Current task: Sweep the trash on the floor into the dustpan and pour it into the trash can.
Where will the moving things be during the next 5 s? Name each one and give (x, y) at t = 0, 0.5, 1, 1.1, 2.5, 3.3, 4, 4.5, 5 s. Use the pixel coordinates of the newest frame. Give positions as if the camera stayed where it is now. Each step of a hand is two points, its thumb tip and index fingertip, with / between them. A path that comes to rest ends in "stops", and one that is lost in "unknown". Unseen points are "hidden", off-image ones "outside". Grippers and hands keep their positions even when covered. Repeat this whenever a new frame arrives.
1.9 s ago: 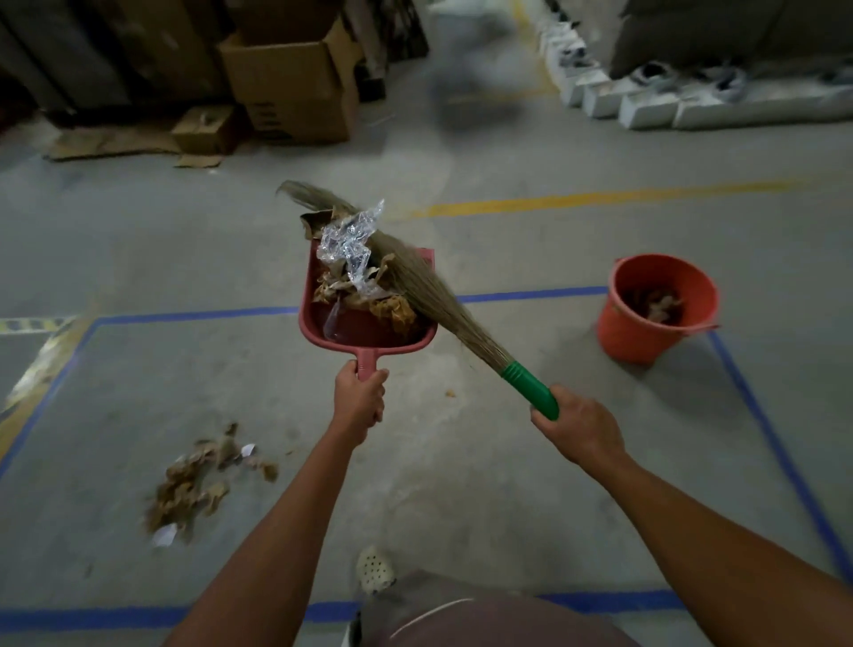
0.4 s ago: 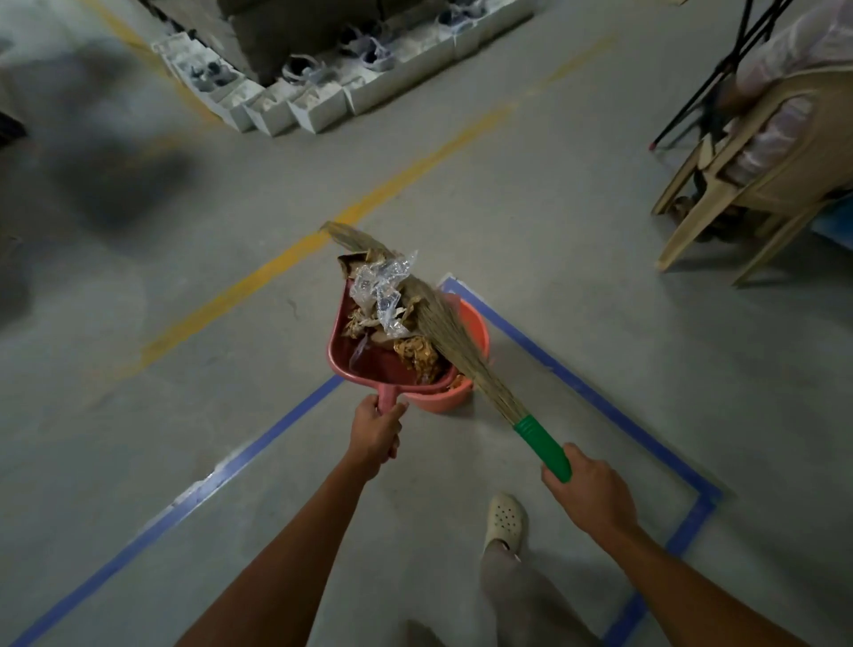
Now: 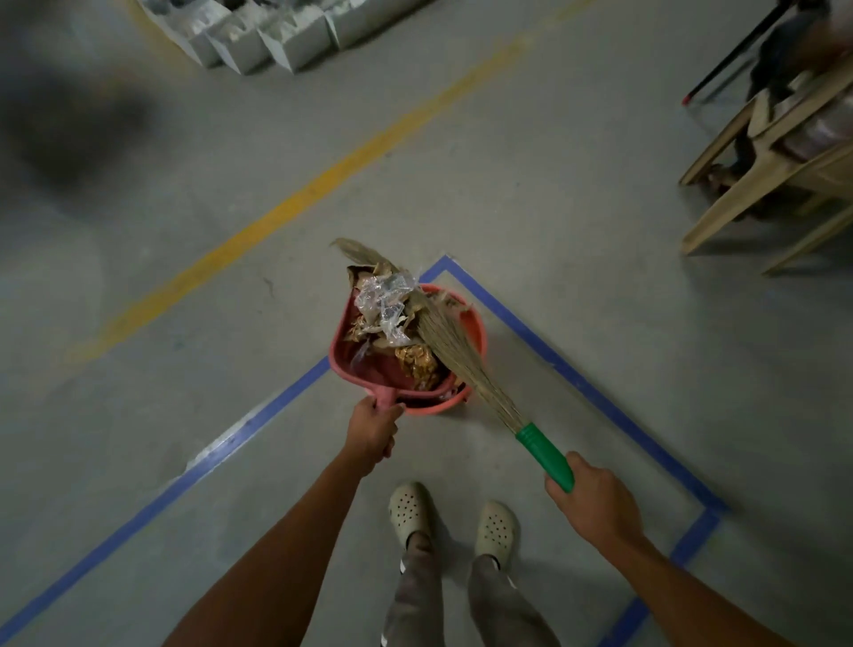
pink plastic dustpan: (391, 347) (378, 350) (370, 336) (373, 336) (218, 569) outside outside outside outside
grass broom with green handle: (494, 395) (483, 380) (484, 368) (482, 369) (365, 440) outside outside outside outside
bunch of clear plastic wrap and paper scraps: (393, 324) (419, 350) (430, 360) (430, 360) (430, 360) (430, 360) hidden hidden hidden
left hand: (399, 406)/(394, 413) (410, 387)/(395, 380) (386, 358)/(378, 369) (381, 360)/(374, 369) (263, 629)/outside outside outside outside outside
right hand: (547, 476)/(571, 481) (520, 439)/(538, 441) (521, 431)/(540, 430) (519, 432)/(539, 431) (454, 510)/(467, 493) outside outside outside outside

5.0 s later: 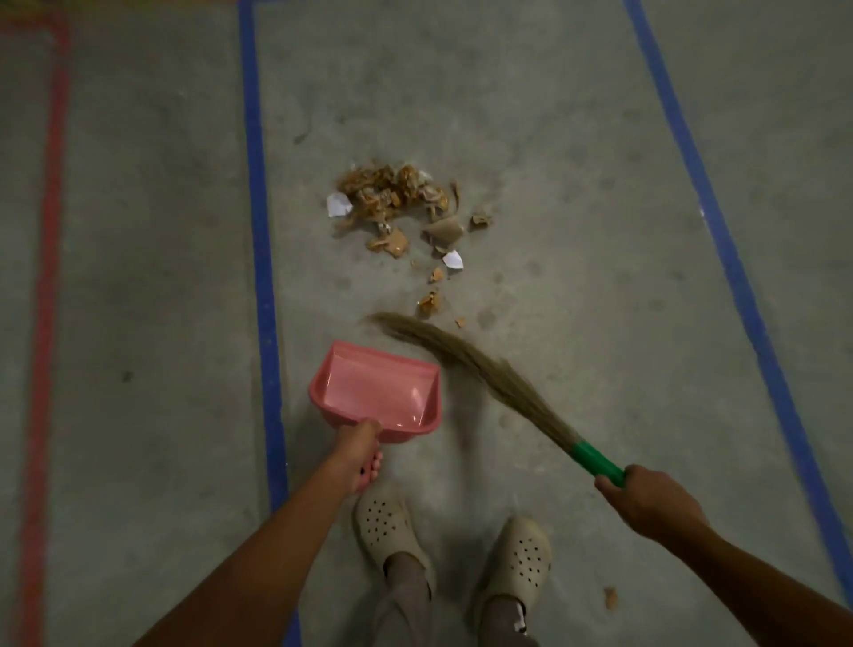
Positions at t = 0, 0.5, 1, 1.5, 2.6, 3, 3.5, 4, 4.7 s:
pink plastic dustpan: (377, 394) (404, 344) (371, 294) (355, 267) (310, 254) (282, 238) (315, 223) (317, 226) (307, 217)
grass broom with green handle: (546, 419) (515, 328) (485, 278) (520, 263) (436, 238) (421, 220) (391, 234) (375, 249) (379, 239)
pile of crumpled brown and white paper: (397, 208) (397, 208) (392, 201) (382, 179) (331, 170) (335, 179) (319, 177) (305, 190) (289, 186)
left hand: (375, 430)/(379, 445) (403, 379)/(401, 391) (371, 332)/(370, 345) (351, 296)/(357, 313) (306, 280)/(308, 295) (269, 254)/(264, 264) (302, 235)/(295, 249) (305, 236)/(307, 253) (304, 236)/(309, 259)
right hand: (594, 473)/(621, 491) (544, 366)/(568, 384) (514, 330)/(533, 353) (522, 308)/(527, 342) (443, 271)/(457, 293) (428, 247)/(444, 267) (403, 262)/(418, 274) (391, 277)/(406, 287) (398, 278)/(418, 290)

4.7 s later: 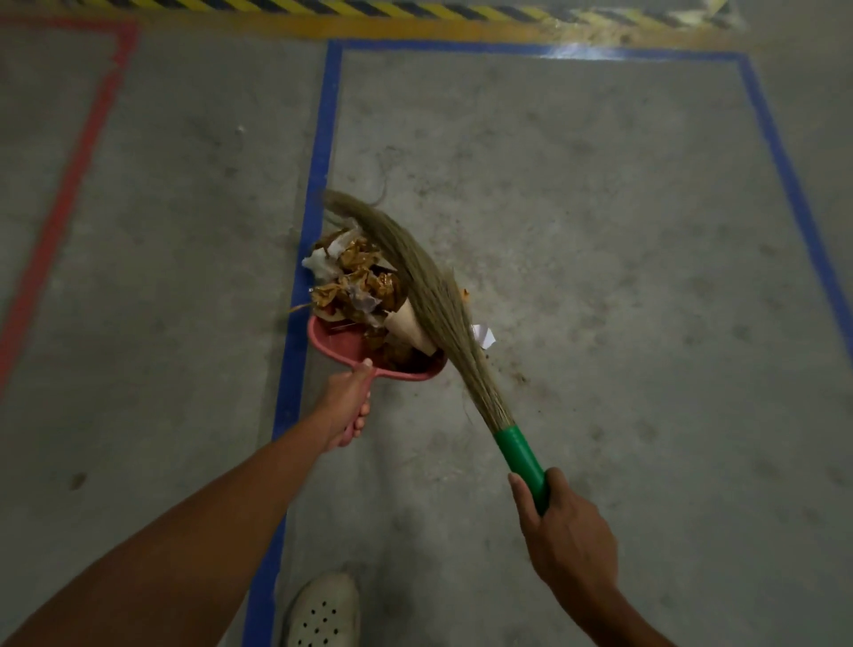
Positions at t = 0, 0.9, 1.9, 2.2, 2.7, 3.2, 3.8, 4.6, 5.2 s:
pink plastic dustpan: (380, 334) (452, 273) hidden hidden hidden hidden hidden hidden hidden
grass broom with green handle: (486, 396) (632, 420) hidden hidden hidden hidden hidden hidden hidden
pile of crumpled brown and white paper: (369, 293) (426, 257) hidden hidden hidden hidden hidden hidden hidden
left hand: (370, 359)/(371, 393) (428, 347)/(437, 396) unknown
right hand: (515, 473)/(539, 494) (721, 619)/outside unknown

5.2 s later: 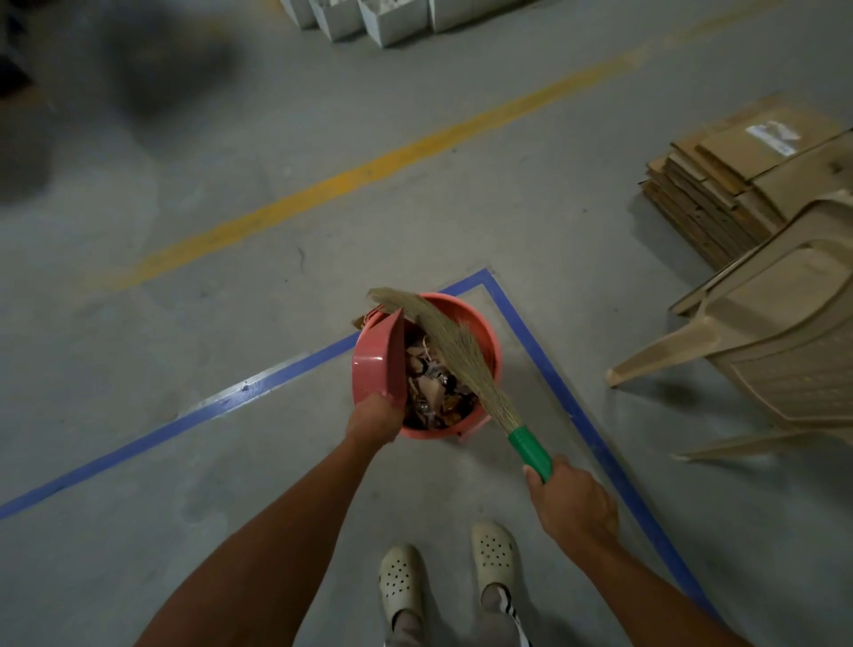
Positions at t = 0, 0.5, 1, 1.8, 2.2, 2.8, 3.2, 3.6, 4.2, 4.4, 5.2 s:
pink plastic dustpan: (380, 365) (380, 373) (366, 390) outside outside outside hidden hidden outside outside outside
grass broom with green handle: (500, 406) (501, 413) (499, 420) outside outside outside outside outside outside outside outside
left hand: (397, 414)/(394, 434) (385, 396)/(384, 420) (370, 436)/(373, 461) outside outside outside unknown
right hand: (528, 461)/(551, 475) (533, 474)/(556, 491) (538, 491)/(565, 518) outside outside outside outside outside outside outside outside

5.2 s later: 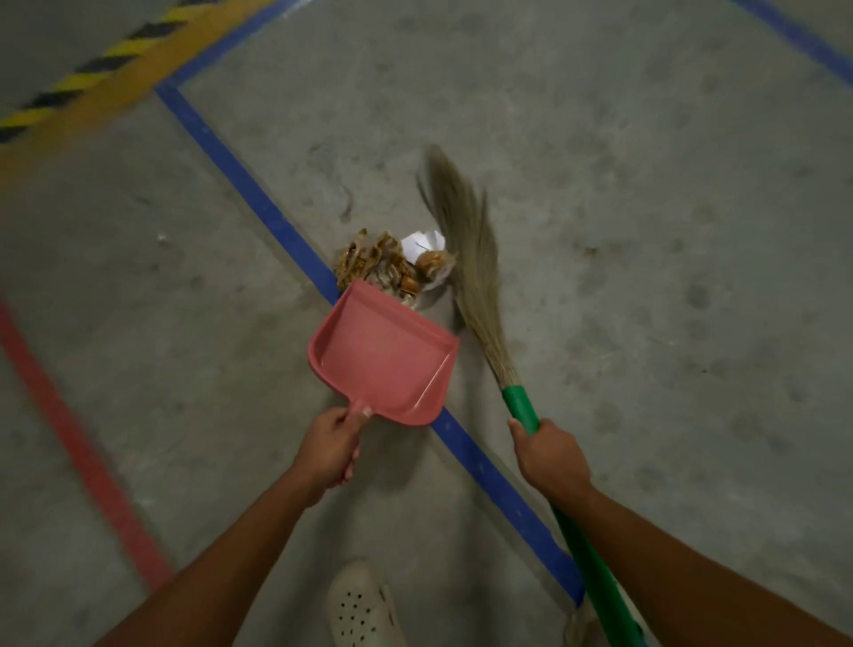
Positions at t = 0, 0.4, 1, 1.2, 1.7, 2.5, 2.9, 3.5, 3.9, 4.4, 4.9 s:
pink plastic dustpan: (384, 355) (282, 348) (320, 297) (326, 297) (322, 280) (315, 278) (314, 279) (313, 296) (309, 331) (317, 352) (338, 328)
grass broom with green handle: (504, 367) (472, 337) (423, 335) (425, 341) (476, 319) (458, 271) (452, 304) (481, 312) (522, 330) (534, 378) (480, 372)
small clump of crumpled paper scraps: (389, 265) (378, 266) (355, 237) (344, 244) (331, 246) (339, 236) (322, 256) (315, 277) (326, 315) (335, 334) (354, 307)
left hand: (368, 402)/(358, 434) (260, 376)/(248, 404) (299, 311)/(298, 334) (311, 310)/(316, 331) (308, 304)/(302, 329) (286, 289)/(282, 309) (298, 295)/(297, 315) (299, 320)/(302, 348) (292, 365)/(292, 396) (291, 379)/(288, 407) (311, 347)/(307, 370)
right hand: (513, 419)/(532, 444) (483, 382)/(505, 406) (454, 380)/(475, 388) (456, 395)/(478, 402) (508, 380)/(536, 390) (490, 305)/(515, 311) (498, 338)/(520, 334) (532, 358)/(554, 356) (574, 393)/(605, 395) (579, 432)/(610, 448) (513, 420)/(534, 428)

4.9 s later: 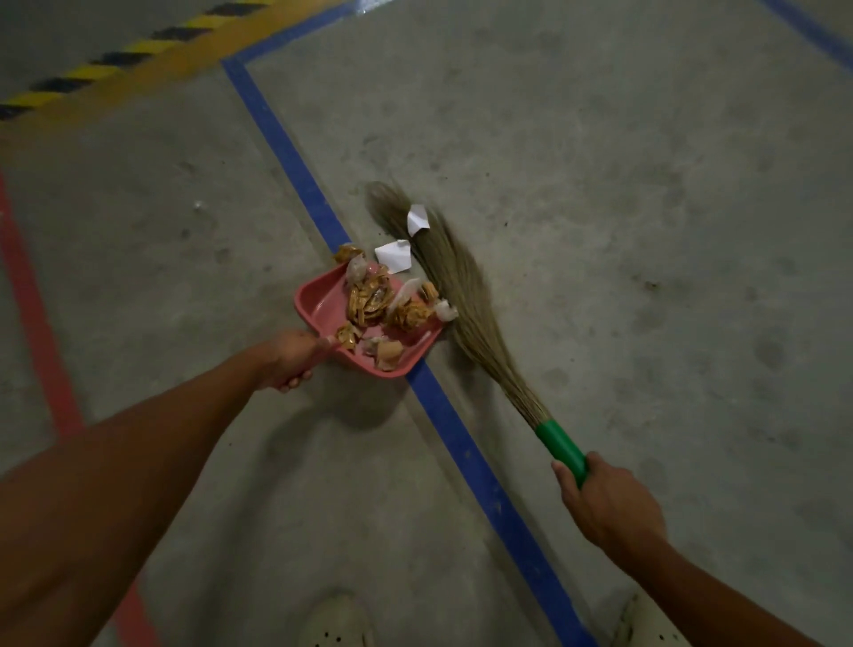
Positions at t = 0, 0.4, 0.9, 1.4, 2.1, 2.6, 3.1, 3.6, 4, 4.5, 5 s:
pink plastic dustpan: (369, 320) (368, 319) (357, 312) (342, 319) (349, 323) (333, 335) (329, 321) (332, 309) (359, 160) hidden hidden
grass broom with green handle: (521, 396) (493, 374) (525, 378) (501, 386) (570, 393) (540, 316) (481, 342) (512, 370) (650, 289) hidden hidden
small clump of crumpled paper scraps: (381, 308) (376, 303) (361, 306) (342, 304) (347, 313) (339, 322) (333, 312) (335, 302) (365, 144) hidden hidden
left hand: (337, 336)/(328, 361) (342, 337)/(334, 365) (327, 336)/(326, 365) (323, 337)/(319, 366) (326, 348)/(326, 378) (308, 348)/(299, 377) (301, 339)/(291, 365) (310, 340)/(311, 370) (330, 212)/(325, 269) unknown
right hand: (555, 457)/(578, 472) (530, 432)/(553, 445) (569, 443)/(598, 456) (560, 445)/(587, 447) (633, 481)/(675, 494) (584, 376)/(618, 396) (533, 379)/(561, 380) (582, 423)/(610, 425) (784, 382)/(821, 394) unknown

